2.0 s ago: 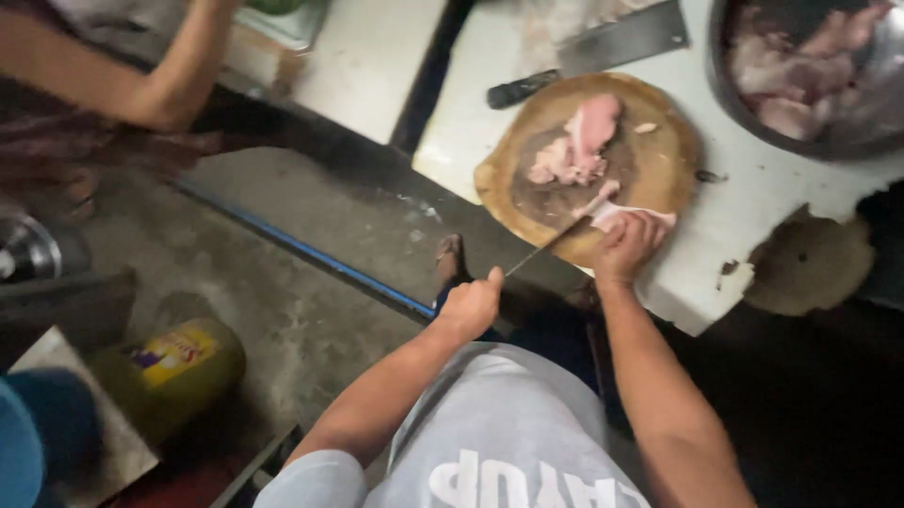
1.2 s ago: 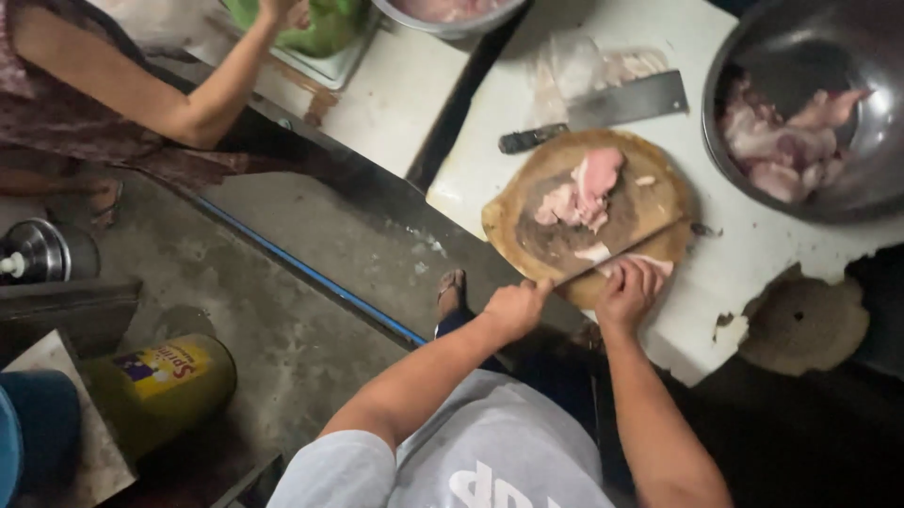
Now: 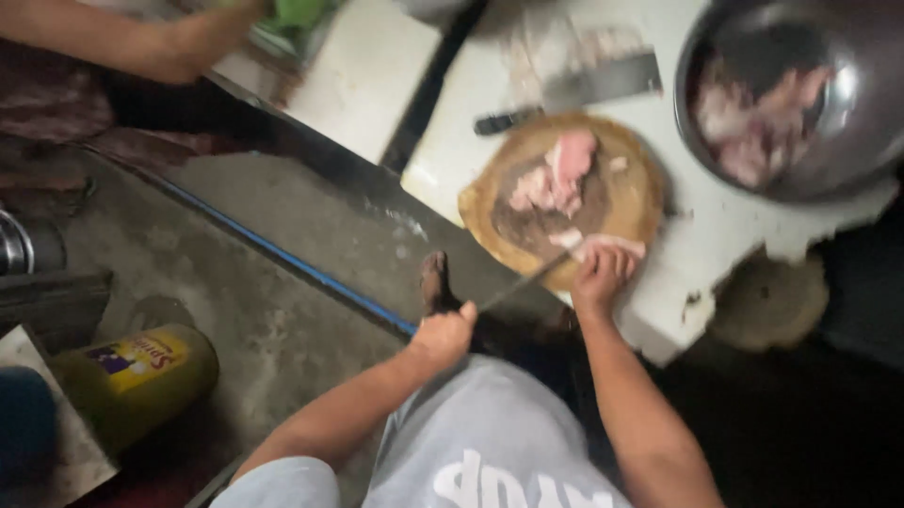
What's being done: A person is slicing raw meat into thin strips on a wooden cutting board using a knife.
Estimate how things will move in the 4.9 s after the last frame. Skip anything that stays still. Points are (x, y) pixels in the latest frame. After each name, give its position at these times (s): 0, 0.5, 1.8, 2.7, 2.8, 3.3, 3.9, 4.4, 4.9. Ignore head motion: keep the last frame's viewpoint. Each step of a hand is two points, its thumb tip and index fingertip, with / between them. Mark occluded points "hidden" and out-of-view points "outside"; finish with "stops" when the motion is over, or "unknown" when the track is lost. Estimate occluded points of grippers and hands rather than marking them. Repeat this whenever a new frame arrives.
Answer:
long kitchen knife: (520, 284) (529, 229) (586, 248) (603, 241) (604, 237) (580, 255) (535, 223) (550, 199) (603, 238)
pale fatty slab of meat: (605, 247) (604, 249) (618, 245) (622, 241) (623, 242) (621, 240) (620, 248) (603, 246) (611, 241)
left hand: (463, 321)/(464, 322) (474, 267)/(476, 268) (519, 298)/(520, 290) (542, 287)/(544, 278) (535, 290)/(538, 279) (508, 310)/(514, 290) (491, 277)/(486, 273) (500, 263)/(493, 263) (543, 282)/(546, 276)
right hand: (590, 254)/(593, 254) (594, 252)/(598, 254) (598, 246)/(598, 244) (604, 250)/(605, 245) (603, 247)/(603, 245) (606, 246)/(606, 243) (625, 249)/(655, 238) (603, 251)/(619, 247) (611, 241)/(610, 238)

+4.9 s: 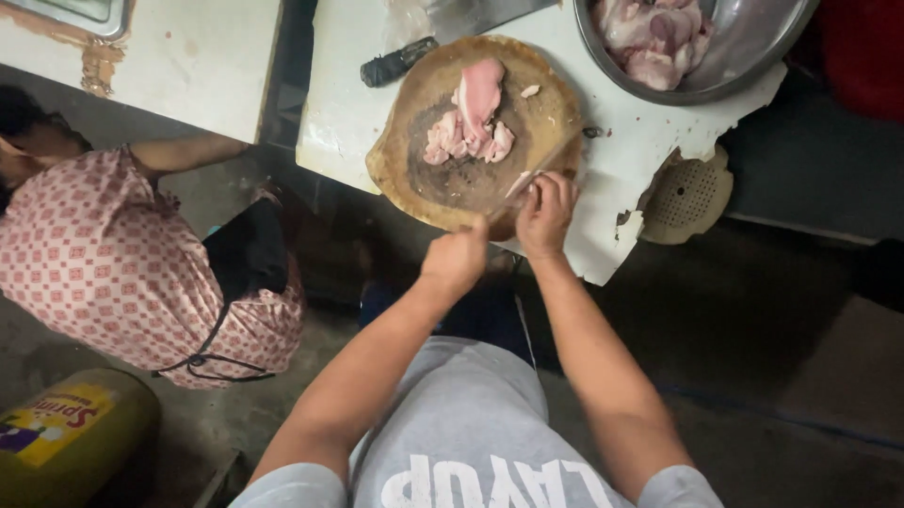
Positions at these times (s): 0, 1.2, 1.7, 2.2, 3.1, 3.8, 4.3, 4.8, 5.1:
long kitchen knife: (525, 181) (479, 229) (476, 218) (519, 193) (475, 231) (468, 195) (525, 191) (488, 223) (492, 218)
pale fatty slab of meat: (534, 183) (534, 182) (537, 187) (546, 178) (547, 175) (545, 183) (555, 175) stops
left hand: (475, 241)/(477, 233) (426, 297)/(429, 277) (438, 272)/(439, 258) (454, 263)/(457, 248) (420, 297)/(421, 273) (434, 266)/(430, 245) (464, 257)/(466, 246) (436, 283)/(435, 272) (436, 285)/(439, 259)

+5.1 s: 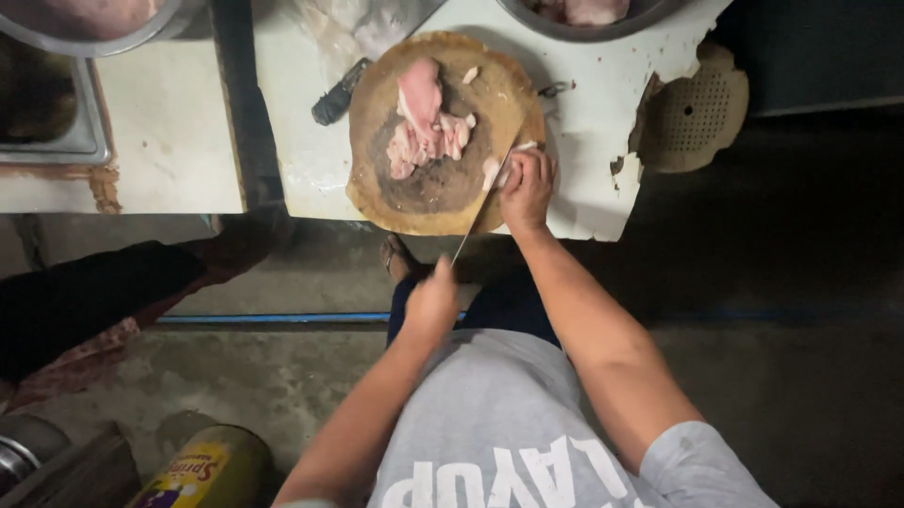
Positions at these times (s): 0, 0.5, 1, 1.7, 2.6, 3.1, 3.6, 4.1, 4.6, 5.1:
long kitchen knife: (480, 210) (451, 202) (496, 194) (506, 168) (518, 175) (511, 185) (500, 208) (494, 214) (522, 172) (511, 196)
left hand: (444, 291)/(442, 265) (438, 279)/(428, 258) (459, 280)/(456, 264) (473, 262)/(469, 236) (484, 249)/(481, 234) (477, 263)/(477, 245) (469, 293)/(465, 273) (470, 286)/(465, 274) (492, 260)/(485, 246) (480, 281)/(473, 259)
right hand: (516, 163)/(513, 159) (525, 166)/(518, 160) (523, 163)/(519, 161) (520, 162)/(516, 158) (532, 161)/(531, 156) (534, 157)/(531, 156) (531, 156)/(528, 153) (530, 160)/(529, 156) stops

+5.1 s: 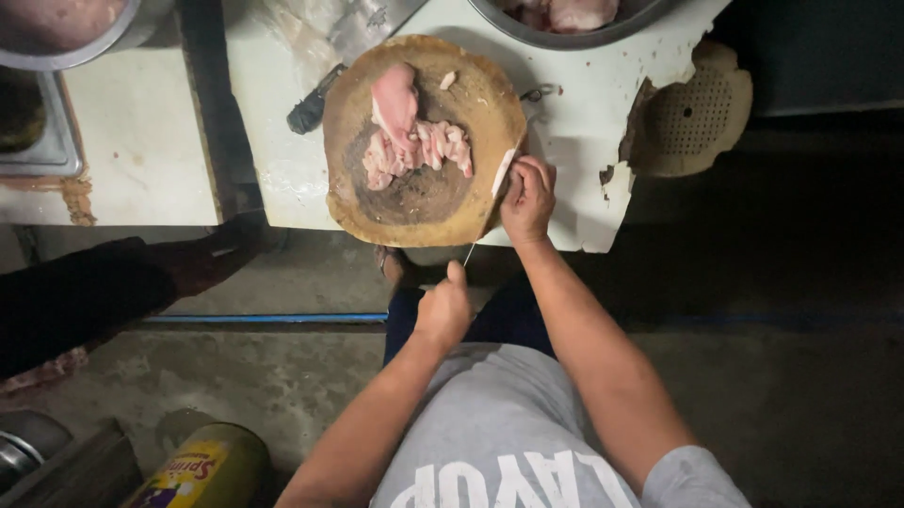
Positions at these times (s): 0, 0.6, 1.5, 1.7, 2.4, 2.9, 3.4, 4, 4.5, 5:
long kitchen knife: (492, 206) (504, 179) (369, 241) (396, 277) (389, 183) (453, 191) (418, 234) (447, 230) (427, 197) (480, 186)
pale fatty slab of meat: (507, 167) (506, 161) (469, 186) (469, 186) hidden hidden hidden hidden hidden hidden
pink slab of meat: (394, 96) (394, 96) (393, 91) (400, 83) (467, 121) (498, 162) (511, 161) (540, 165) (517, 185) (625, 173)
pile of sliced meat strips: (415, 150) (415, 150) (415, 150) (415, 150) (391, 126) stops
left hand: (458, 295)/(452, 271) (469, 269)/(463, 253) (373, 322)/(367, 321) (390, 346)/(386, 347) (358, 265)/(364, 248) (420, 271)/(423, 256) (395, 316)/(385, 284) (400, 316)/(400, 291) (414, 259)/(417, 251) (420, 278)/(419, 252)
right hand: (516, 169)/(513, 170) (515, 169)/(512, 170) (385, 101)/(398, 75) (406, 101)/(412, 85) (463, 123)/(474, 94) (502, 151)/(515, 142) (537, 143)/(543, 144) (569, 152)/(572, 151) (538, 161)/(543, 164) (640, 146)/(636, 148)

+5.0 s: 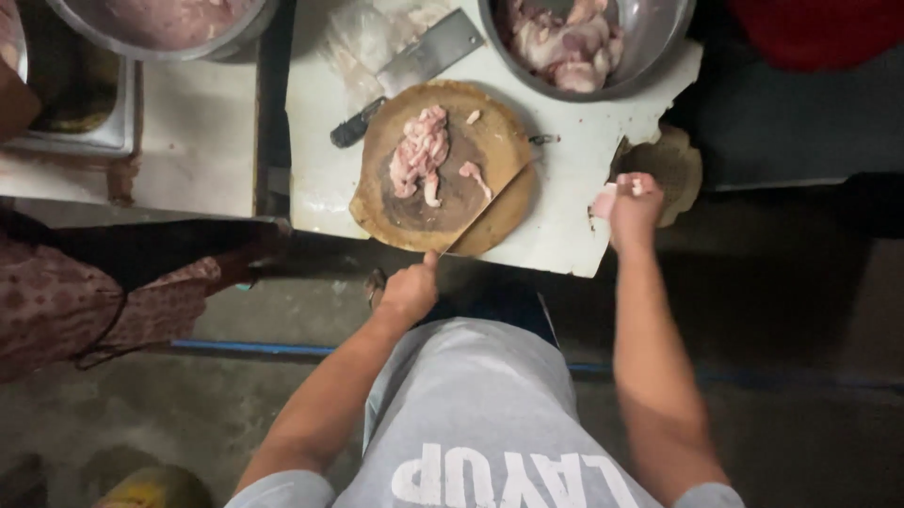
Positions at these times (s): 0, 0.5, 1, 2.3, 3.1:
long kitchen knife: (487, 206) (427, 211) (480, 191) (484, 193) (448, 230)
pink slab of meat: (609, 200) (491, 191) (495, 185) (504, 175) (496, 186)
left hand: (428, 282)/(428, 261) (399, 270)/(401, 264) (438, 248)/(438, 243) (439, 262)/(438, 259) (413, 291)/(413, 275)
right hand: (620, 180)/(617, 181) (499, 181)/(521, 167) (483, 193)/(486, 195) (489, 191)/(488, 191) (492, 195)/(490, 193)

